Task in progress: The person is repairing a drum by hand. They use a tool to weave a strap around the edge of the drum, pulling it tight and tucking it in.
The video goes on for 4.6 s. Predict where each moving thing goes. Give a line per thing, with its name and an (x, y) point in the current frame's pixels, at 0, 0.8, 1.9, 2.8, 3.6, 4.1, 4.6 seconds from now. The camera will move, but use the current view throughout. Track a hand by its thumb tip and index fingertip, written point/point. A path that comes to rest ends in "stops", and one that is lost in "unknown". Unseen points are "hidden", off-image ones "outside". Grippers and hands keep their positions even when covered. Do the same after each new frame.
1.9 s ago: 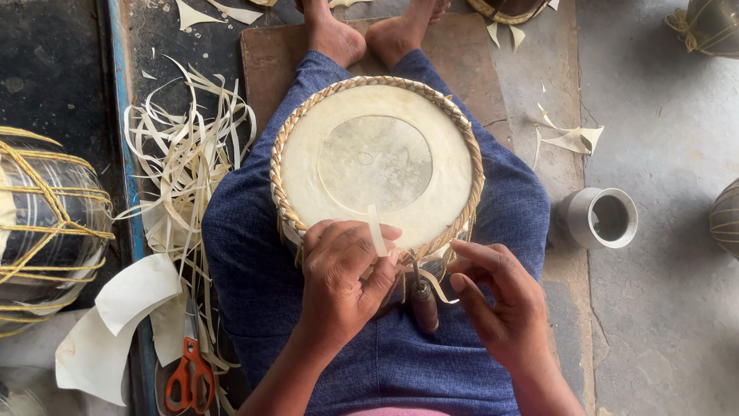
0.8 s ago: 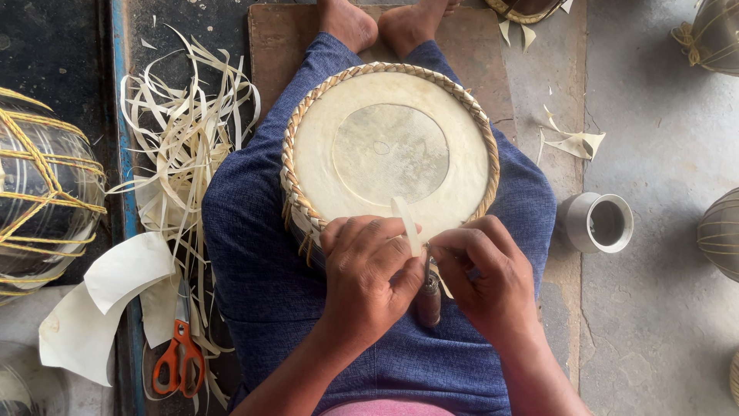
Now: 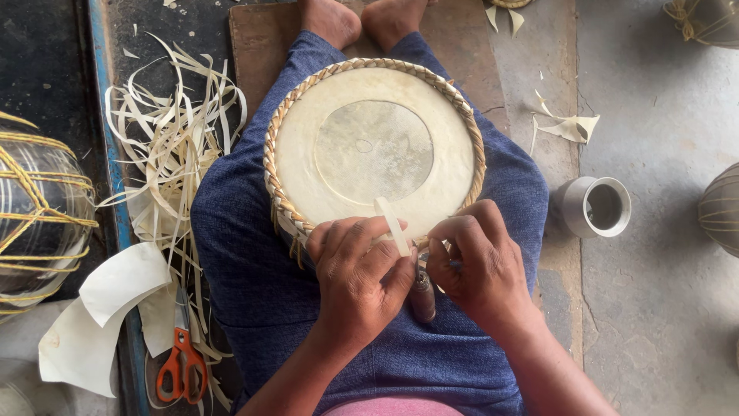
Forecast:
drum with cream skin head and braided rim: (374, 155) (373, 171) (368, 192) (368, 187) (385, 167) (377, 170) (389, 185)
awl with brown wooden handle: (421, 291) (419, 273) (407, 333) (388, 337) (643, 265) (647, 207) (570, 224)
thin cream rawhide strap: (394, 229) (402, 138) (413, 258) (444, 269) stops
left hand: (413, 253)/(401, 251) (405, 192)/(398, 170) (394, 201)/(382, 188) (394, 198)/(391, 184) (414, 258)/(408, 249) (401, 251)/(396, 244) (393, 250)/(390, 235)
right hand: (432, 243)/(440, 234) (415, 244)/(429, 214) (429, 330)/(446, 321) (415, 333)/(391, 313) (640, 284)/(665, 269) (640, 204)/(662, 193) (635, 168)/(610, 156)

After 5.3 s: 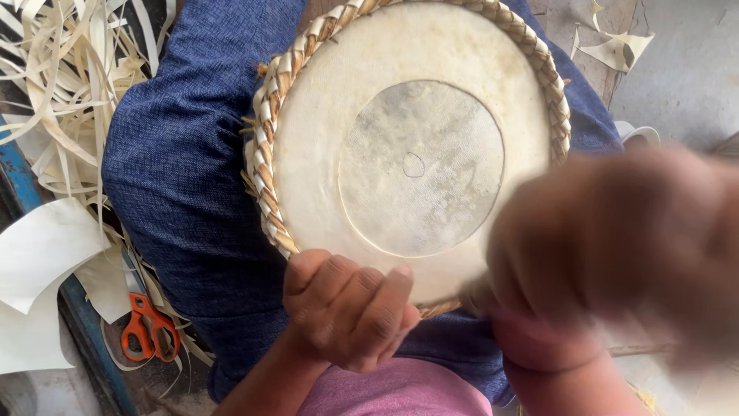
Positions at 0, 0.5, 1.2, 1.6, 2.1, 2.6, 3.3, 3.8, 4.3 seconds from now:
drum with cream skin head and braided rim: (408, 159) (403, 152) (419, 147) stops
awl with brown wooden handle: (483, 294) (415, 287) (442, 248) stops
thin cream rawhide strap: (484, 298) (484, 298) (395, 321) (388, 336) (403, 348) (378, 328) (382, 326) (387, 323) (387, 317)
left hand: (417, 306)/(407, 271) (392, 309)/(389, 267) (414, 360)/(397, 343) (408, 347)/(399, 341) (427, 357)/(429, 315) (390, 316)/(394, 306) (394, 316)/(397, 307) (398, 317)/(400, 308) (403, 315)/(406, 299)
right hand: (638, 192)/(590, 210) (440, 141)/(391, 137) (397, 357)/(397, 337) (424, 351)/(425, 347) (436, 369)/(437, 355) (494, 331)/(499, 322) (486, 346)/(488, 330) (482, 343)/(486, 327) (497, 355)/(503, 337)

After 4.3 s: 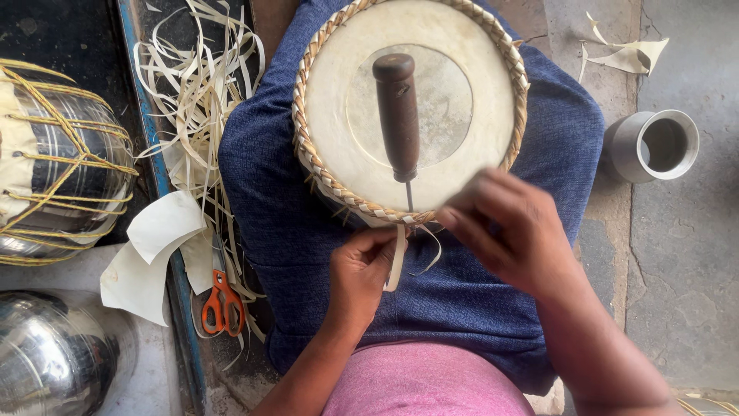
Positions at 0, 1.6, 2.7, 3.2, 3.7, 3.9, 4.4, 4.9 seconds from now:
drum with cream skin head and braided rim: (410, 111) (397, 119) (406, 105) (400, 116) (421, 96) (423, 95) (417, 95) (415, 99)
awl with brown wooden handle: (400, 127) (400, 127) (400, 127) (382, 271) (393, 310) (570, 243) (697, 160) (640, 141)
thin cream rawhide strap: (396, 259) (420, 228) (464, 222) (425, 151) stops
left hand: (402, 241)/(406, 232) (405, 226)/(400, 215) (411, 220)/(395, 210) (405, 216)/(388, 200) (416, 209)/(399, 187) (414, 205)/(404, 184) (409, 187)/(395, 170) (397, 170)/(384, 169)

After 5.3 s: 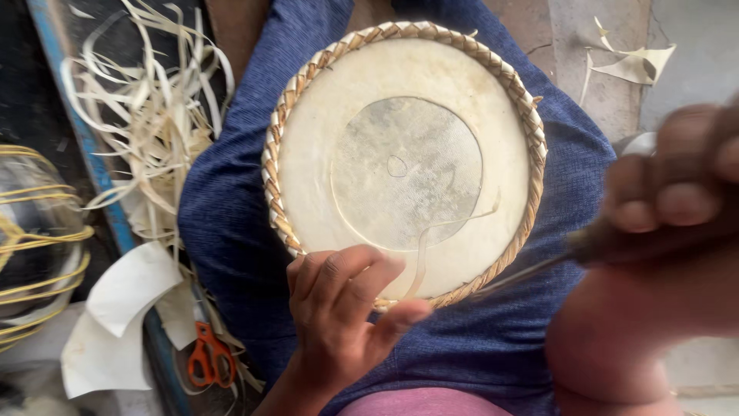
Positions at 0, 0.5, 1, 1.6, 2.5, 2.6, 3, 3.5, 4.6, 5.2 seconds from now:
drum with cream skin head and braided rim: (404, 166) (415, 175) (404, 170) (416, 181) (425, 175) stops
awl with brown wooden handle: (612, 243) (431, 228) (414, 241) (414, 282) (460, 264) stops
thin cream rawhide strap: (425, 240) (425, 240) hidden hidden (405, 357) (403, 355) (392, 316) (399, 338) (414, 321) (433, 323)
left hand: (428, 304)/(398, 267) (419, 274)/(411, 256) (378, 285)/(367, 255) (382, 311)/(361, 266) (416, 326)/(413, 326) (412, 322)/(401, 322) (391, 319)/(400, 318) (441, 356)/(439, 321) (411, 306)/(410, 299) (424, 312)/(420, 308)
right hand: (648, 218)/(611, 219) (602, 193)/(573, 223) (444, 104)/(415, 138) (358, 177)/(338, 172) (405, 379)/(409, 402) (401, 369)/(401, 388) (420, 362)/(413, 365) (454, 369)/(455, 358) (463, 333)/(465, 328) (464, 323)/(466, 319)

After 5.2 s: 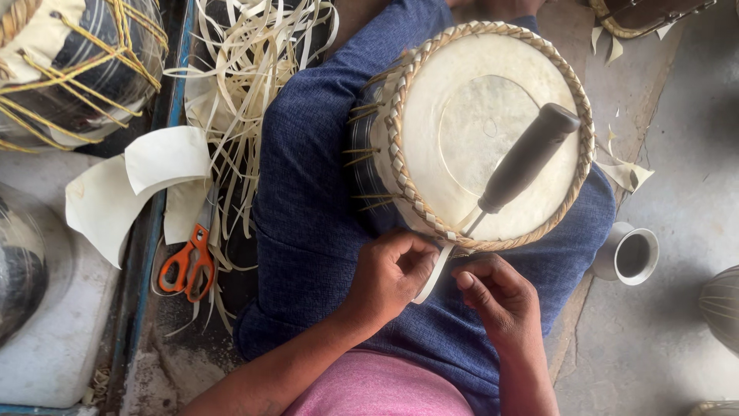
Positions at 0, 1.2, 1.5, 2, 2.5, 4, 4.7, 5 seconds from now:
drum with cream skin head and braided rim: (476, 139) (476, 139) (475, 140) (474, 123) (474, 130) (489, 123) (512, 138) (511, 132)
awl with brown wooden handle: (522, 165) (522, 165) (515, 167) (500, 142) (455, 339) (439, 276) (446, 299) (449, 309)
thin cream rawhide strap: (433, 275) (428, 266) (425, 268) (436, 234) (462, 195) (469, 199) (485, 183) (485, 183)
left hand: (435, 257)/(432, 253) (428, 251)/(433, 244) (429, 252)/(427, 247) (443, 232)/(439, 214) (445, 243)/(442, 213) (447, 240)/(435, 234) (465, 244)/(465, 225) (474, 246)/(470, 222)
right hand: (461, 278)/(460, 280) (519, 196)/(569, 185) (512, 127)/(534, 75) (505, 116)/(543, 65) (455, 362)/(439, 305) (463, 216)/(478, 215) (369, 275)/(363, 271) (459, 359)/(451, 348)

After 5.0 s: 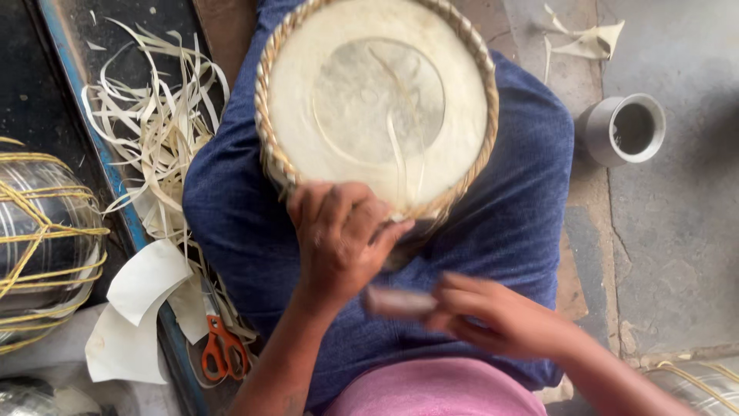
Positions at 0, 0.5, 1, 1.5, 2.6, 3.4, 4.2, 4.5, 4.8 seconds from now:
drum with cream skin head and braided rim: (376, 110) (359, 109) (350, 105) (336, 106) (334, 96) (343, 105) (369, 104) stops
awl with brown wooden handle: (402, 303) (582, 193) (486, 149) (482, 239) (478, 241) (434, 278) (524, 258) stops
thin cream rawhide strap: (397, 159) (397, 159) (397, 159) (397, 159) (397, 159) (380, 170) (418, 234) (399, 228) (374, 202)
left hand: (408, 227)/(385, 213) (409, 237)/(390, 226) (408, 232)/(389, 218) (398, 225)/(386, 216) (395, 222)/(382, 215) (396, 195)/(377, 184) (411, 225)/(408, 214) (437, 253)/(423, 250) (399, 230)/(384, 244)
right hand: (448, 332)/(435, 326) (590, 262)/(555, 230) (597, 186)/(543, 185) (535, 302)/(492, 256) (507, 304)/(482, 249) (449, 297)/(421, 265) (449, 270)/(433, 259) (451, 270)/(420, 238) (451, 236)/(432, 194)

